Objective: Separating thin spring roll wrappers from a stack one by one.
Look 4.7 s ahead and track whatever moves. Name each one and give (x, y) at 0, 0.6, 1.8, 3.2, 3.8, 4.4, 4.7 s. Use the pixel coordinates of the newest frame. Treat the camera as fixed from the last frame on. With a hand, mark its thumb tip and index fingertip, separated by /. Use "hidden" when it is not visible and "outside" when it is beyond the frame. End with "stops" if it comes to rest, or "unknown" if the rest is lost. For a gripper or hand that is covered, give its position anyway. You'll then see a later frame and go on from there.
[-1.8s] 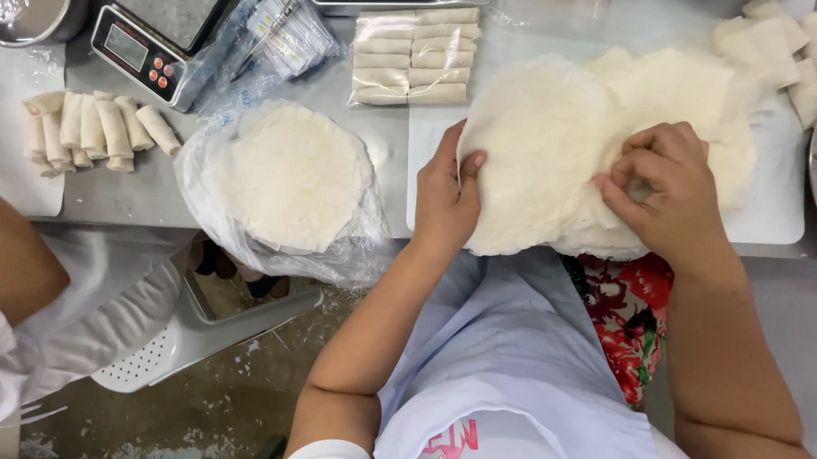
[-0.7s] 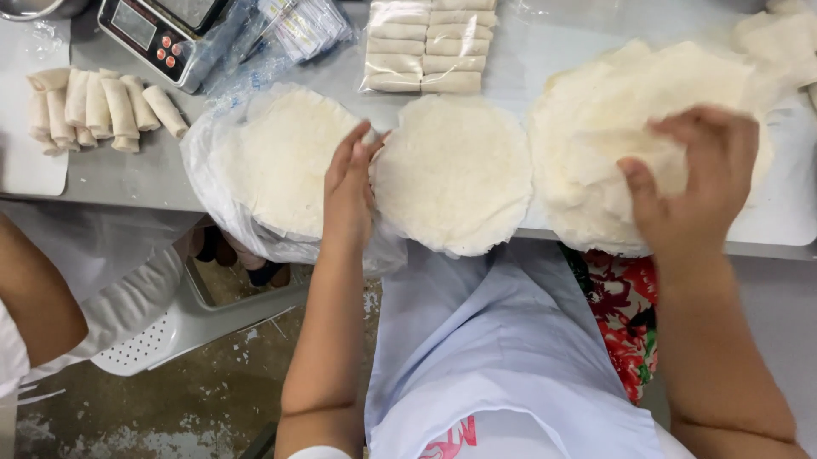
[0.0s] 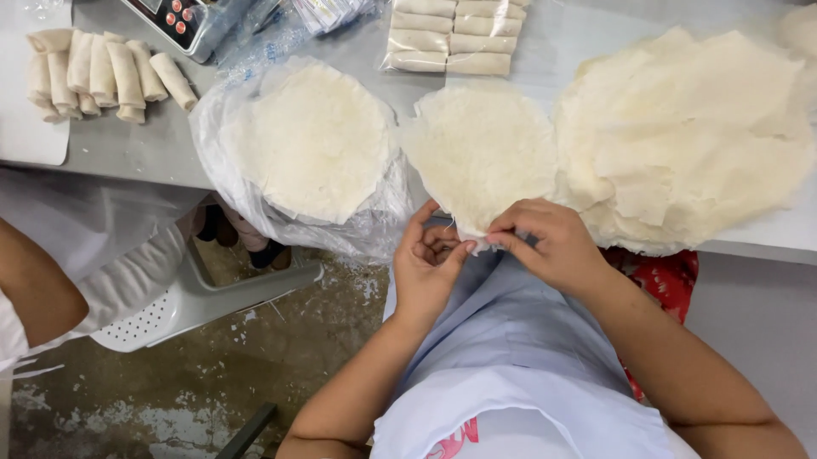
small stack of round spring roll wrappers: (483, 159) (478, 159) (493, 173) (504, 267) (468, 172) (470, 181) (487, 219)
left hand: (474, 244)/(436, 202) (466, 227)/(433, 192) (445, 232)/(448, 204) (463, 236)/(477, 205) (459, 214)/(447, 200) (453, 211)/(451, 200) (444, 231)/(451, 179)
right hand: (485, 241)/(489, 238) (492, 242)/(495, 242) (458, 229)/(468, 214) (502, 215)/(520, 218) (474, 194)/(493, 188) (460, 198)/(471, 180) (472, 194)/(476, 185)

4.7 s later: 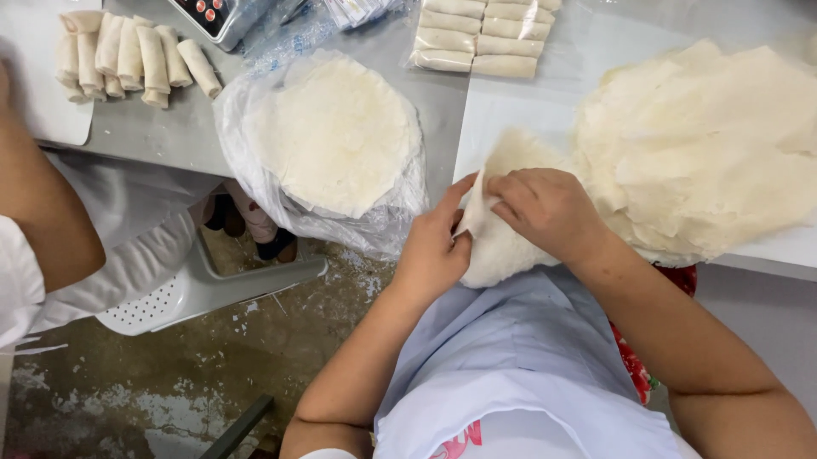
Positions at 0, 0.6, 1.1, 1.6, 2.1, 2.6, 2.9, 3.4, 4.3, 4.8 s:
small stack of round spring roll wrappers: (504, 223) (504, 230) (522, 251) (533, 264) (511, 163) (506, 155) (504, 154) (505, 156) (499, 159) (497, 158)
thin round spring roll wrapper: hidden hidden hidden (663, 203) outside (724, 149) stops
left hand: (462, 232)/(471, 181) (466, 225)/(480, 176) (505, 231)/(511, 206) (508, 224)/(514, 201) (423, 119)/(428, 105) (479, 228)/(466, 209) (484, 231)/(467, 213) (489, 234)/(472, 219) (469, 243)/(464, 214) (486, 236)/(471, 213)
right hand: (490, 198)/(495, 189) (538, 162)/(549, 173) (504, 221)/(533, 194) (675, 185)/(768, 187) outside (506, 228)/(507, 221) (510, 217)/(509, 219) (502, 232)/(503, 236) (493, 213)/(507, 222) (489, 230)/(500, 224)

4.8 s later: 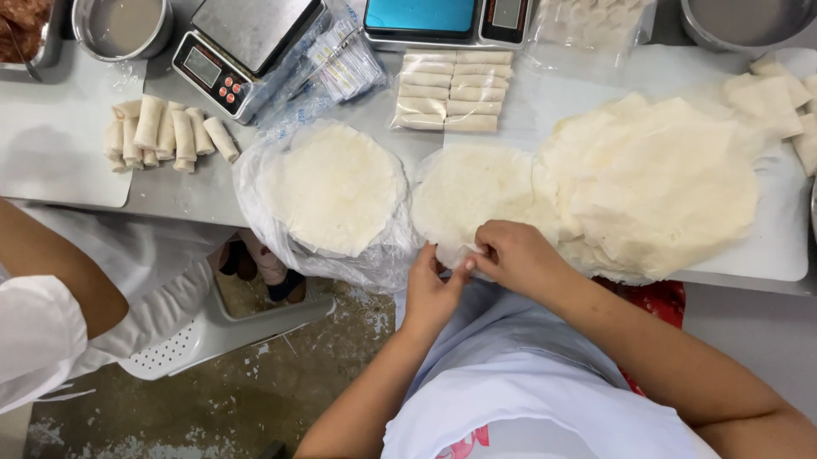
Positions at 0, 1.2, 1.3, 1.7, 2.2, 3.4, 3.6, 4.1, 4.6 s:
small stack of round spring roll wrappers: (475, 194) (470, 210) (476, 213) (486, 241) (496, 260) (529, 256) (540, 264) (543, 254) (496, 201)
thin round spring roll wrapper: hidden hidden hidden hidden hidden hidden hidden (668, 212) (704, 154)
left hand: (471, 263)/(457, 244) (460, 257)/(454, 240) (461, 250)/(450, 231) (457, 257)/(452, 212) (452, 239)/(466, 219) (498, 248)/(498, 234) (492, 250)/(497, 233) (499, 209)/(498, 210) (424, 214)/(434, 204)
right hand: (473, 258)/(483, 252) (466, 236)/(472, 225) (471, 237)/(475, 226) (484, 222)/(483, 219) (515, 201)/(522, 204) (525, 244)/(545, 204) (555, 227)/(567, 218) (733, 195)/(762, 198) outside

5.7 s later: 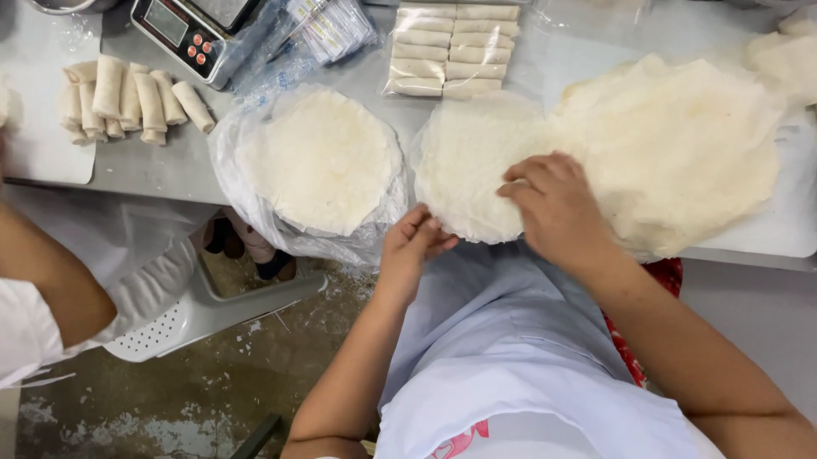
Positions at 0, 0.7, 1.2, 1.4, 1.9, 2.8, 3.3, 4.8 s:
small stack of round spring roll wrappers: (479, 166) (477, 162) (477, 164) (476, 168) (489, 173) (492, 213) (498, 237) (498, 224)
left hand: (436, 220)/(442, 211) (446, 226)/(435, 207) (445, 232)/(438, 214) (446, 228)/(439, 214) (435, 233)/(435, 204) (444, 227)/(453, 193) (457, 204)/(474, 194) (462, 214)/(477, 193)
right hand: (520, 192)/(502, 195) (452, 225)/(455, 222) (464, 213)/(464, 214) (454, 219)/(456, 223) (457, 214)/(452, 206) (464, 225)/(467, 200) (490, 201)/(503, 198) (513, 210)/(504, 182)

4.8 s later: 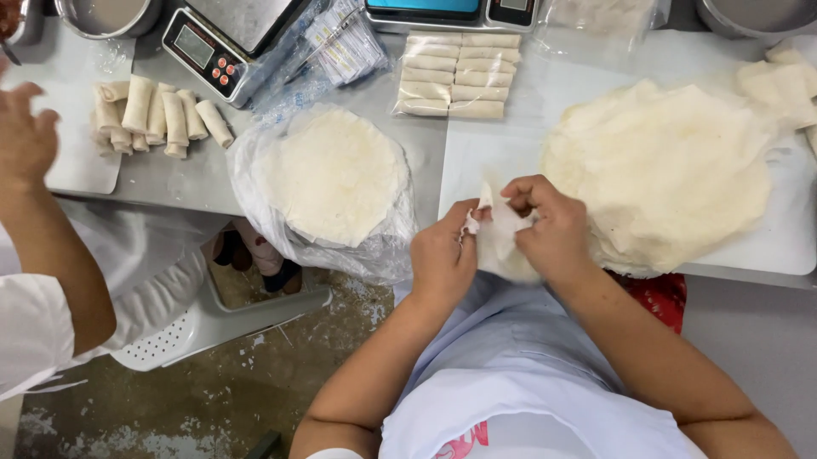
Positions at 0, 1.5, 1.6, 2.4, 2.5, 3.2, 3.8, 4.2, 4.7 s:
small stack of round spring roll wrappers: (502, 236) (498, 188) (496, 190) (503, 189) (500, 189) (494, 227) (505, 238) (509, 233) (506, 179)
thin round spring roll wrapper: hidden (691, 151) (661, 158) stops
left hand: (467, 226)/(482, 206) (413, 199)/(458, 194) (429, 218)/(457, 211) (475, 272)/(473, 218) (485, 265)/(469, 221) (456, 249)/(464, 222) (463, 224)/(463, 211) (507, 226)/(492, 222) (417, 210)/(438, 185)
right hand: (517, 224)/(508, 197) (799, 115)/outside unknown

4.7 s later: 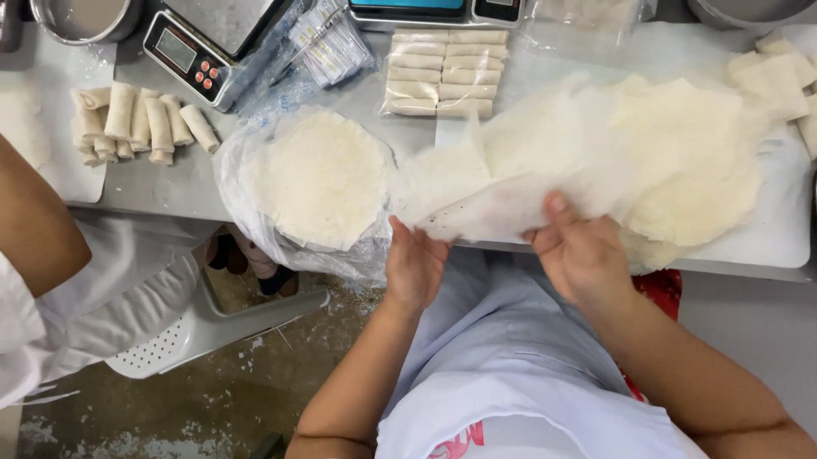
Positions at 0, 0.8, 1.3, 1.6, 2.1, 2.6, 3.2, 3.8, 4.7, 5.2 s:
small stack of round spring roll wrappers: (498, 179) (467, 221) (464, 225) (464, 220) (463, 215) (465, 219) (459, 226) (467, 222) (415, 227) (596, 280)
thin round spring roll wrapper: hidden hidden hidden hidden hidden hidden hidden hidden (686, 141) (653, 143)
left hand: (408, 212)/(430, 185) (436, 229)/(449, 207) (425, 215)/(438, 206) (458, 219)/(445, 220) (447, 214)/(442, 216) (439, 213)/(440, 202) (420, 212)/(421, 212) (445, 208)/(450, 230) (381, 210)/(400, 195) (496, 261)/(523, 234)
right hand: (550, 202)/(542, 171) (474, 217)/(484, 216) (488, 207)/(487, 194) (461, 232)/(470, 207) (484, 208)/(479, 210) (460, 220)/(471, 204) (469, 204)/(467, 195) (455, 212)/(472, 198) (738, 127)/(766, 75) (667, 246)/(693, 223)

